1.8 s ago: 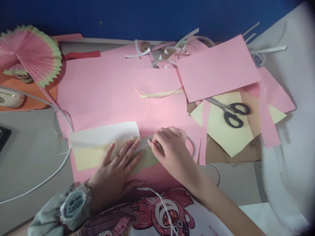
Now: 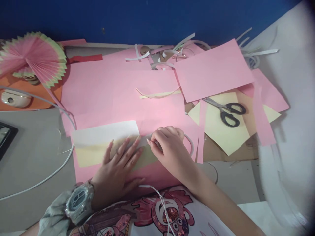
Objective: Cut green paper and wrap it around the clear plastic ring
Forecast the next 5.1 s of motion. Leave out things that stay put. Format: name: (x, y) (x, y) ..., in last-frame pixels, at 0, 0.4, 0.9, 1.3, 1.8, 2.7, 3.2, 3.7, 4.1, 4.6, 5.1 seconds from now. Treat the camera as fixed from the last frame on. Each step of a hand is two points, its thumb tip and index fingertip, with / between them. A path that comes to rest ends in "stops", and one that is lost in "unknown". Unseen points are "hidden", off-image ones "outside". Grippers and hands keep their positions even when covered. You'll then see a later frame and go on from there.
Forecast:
clear plastic ring (thin tape roll): (186, 143) (186, 144) (187, 144) (187, 144) (186, 143) (189, 146) (189, 147) stops
left hand: (144, 179)/(143, 148) (143, 175)/(142, 147) (146, 182)/(144, 147) (149, 179)/(146, 142) (148, 176)/(147, 143) (148, 175)/(146, 144) (149, 177)/(151, 147) (148, 176)/(150, 146) (149, 175)/(149, 145) (144, 175)/(144, 146) (153, 171)/(150, 139)

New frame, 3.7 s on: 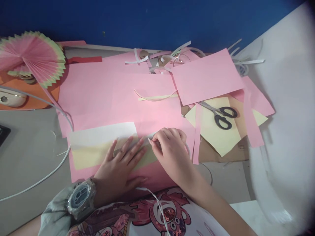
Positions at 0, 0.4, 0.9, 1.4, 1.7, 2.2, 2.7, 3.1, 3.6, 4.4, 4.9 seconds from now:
green and white paper strip: (148, 157) (147, 156) (144, 155) (147, 157) (148, 156) (144, 163) (144, 162) (145, 163) (146, 163) (148, 160) (149, 158)
yellow and white paper strip: (102, 146) (102, 146) (102, 146) (103, 145) (101, 150) (95, 155) stops
clear plastic ring (thin tape roll): (186, 149) (185, 149) (185, 148) (187, 150) (190, 142) (184, 150) (184, 150) (184, 150) (185, 148) (186, 143) (193, 141)
left hand: (146, 177)/(148, 147) (147, 177)/(147, 146) (141, 176)/(142, 147) (150, 173)/(148, 140) (148, 175)/(145, 143) (143, 179)/(143, 151) (144, 179)/(144, 151) (147, 179)/(148, 149) (147, 181)/(147, 147) unknown
right hand: (154, 140)/(156, 144) (154, 140)/(155, 144) (155, 139)/(155, 143) (153, 140)/(155, 143) (155, 144)/(157, 144) (153, 144)/(155, 147) (151, 145)/(155, 148) (152, 145)/(153, 146) (153, 148)/(155, 147) (172, 146)/(171, 139) (163, 148)/(162, 144)

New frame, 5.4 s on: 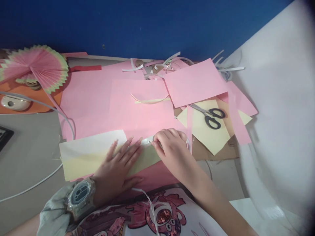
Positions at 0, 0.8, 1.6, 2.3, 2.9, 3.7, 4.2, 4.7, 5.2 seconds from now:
green and white paper strip: (145, 157) (145, 158) (145, 159) (142, 157) (146, 157) (148, 156) (147, 156) (149, 157) (151, 154)

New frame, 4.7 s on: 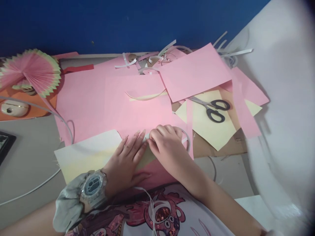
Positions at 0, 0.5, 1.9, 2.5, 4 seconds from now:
green and white paper strip: (147, 156) (149, 153) (140, 161) stops
clear plastic ring (thin tape roll): (182, 140) (187, 135) (182, 144) stops
left hand: (150, 174)/(148, 141) (150, 175)/(147, 143) (142, 180)/(142, 146) (139, 181)/(141, 150) (140, 180)/(139, 147)
right hand: (151, 139)/(152, 141) (158, 139)/(159, 139) (145, 143)/(147, 147) stops

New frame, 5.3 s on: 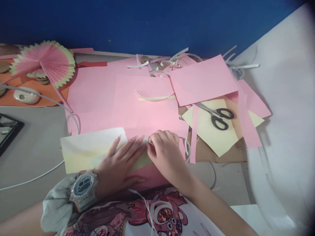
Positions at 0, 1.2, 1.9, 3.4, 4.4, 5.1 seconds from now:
green and white paper strip: (143, 160) (145, 157) (147, 156) (148, 156) (147, 156) (135, 157)
left hand: (145, 180)/(147, 147) (148, 177)/(148, 144) (148, 176)/(149, 145) (150, 175)/(150, 144) (149, 174)/(149, 143) (121, 181)/(124, 153)

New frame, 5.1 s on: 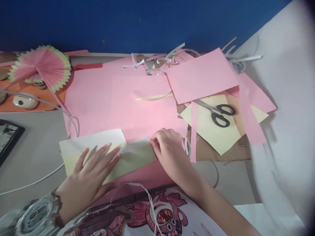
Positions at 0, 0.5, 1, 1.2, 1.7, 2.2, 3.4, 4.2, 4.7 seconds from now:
green and white paper strip: (133, 158) (123, 162) (130, 169) (130, 167) (132, 171) (136, 163) (129, 170) (129, 169) (100, 203)
clear plastic ring (thin tape roll): (187, 147) (183, 150) (185, 149) (190, 145) (174, 156) (178, 150) (178, 138) (178, 138) hidden
black-handled scissors: (217, 112) (217, 112) (217, 112) (217, 112) (217, 112) (217, 112) (212, 119) hidden hidden
left hand: (120, 182)/(122, 154) (79, 192)/(85, 173) (139, 154)/(136, 134) (149, 151)/(145, 135) (154, 149)/(139, 146) (151, 140)/(141, 145) (149, 143)/(139, 147) (150, 137)/(145, 135) (215, 152)/(243, 139)
right hand: (153, 140)/(154, 144) (153, 141)/(153, 144) (150, 141)/(151, 144) (152, 139)/(153, 143) (161, 128)/(155, 134) (172, 163)/(177, 160) (226, 130)/(221, 127) outside/(205, 114) unknown

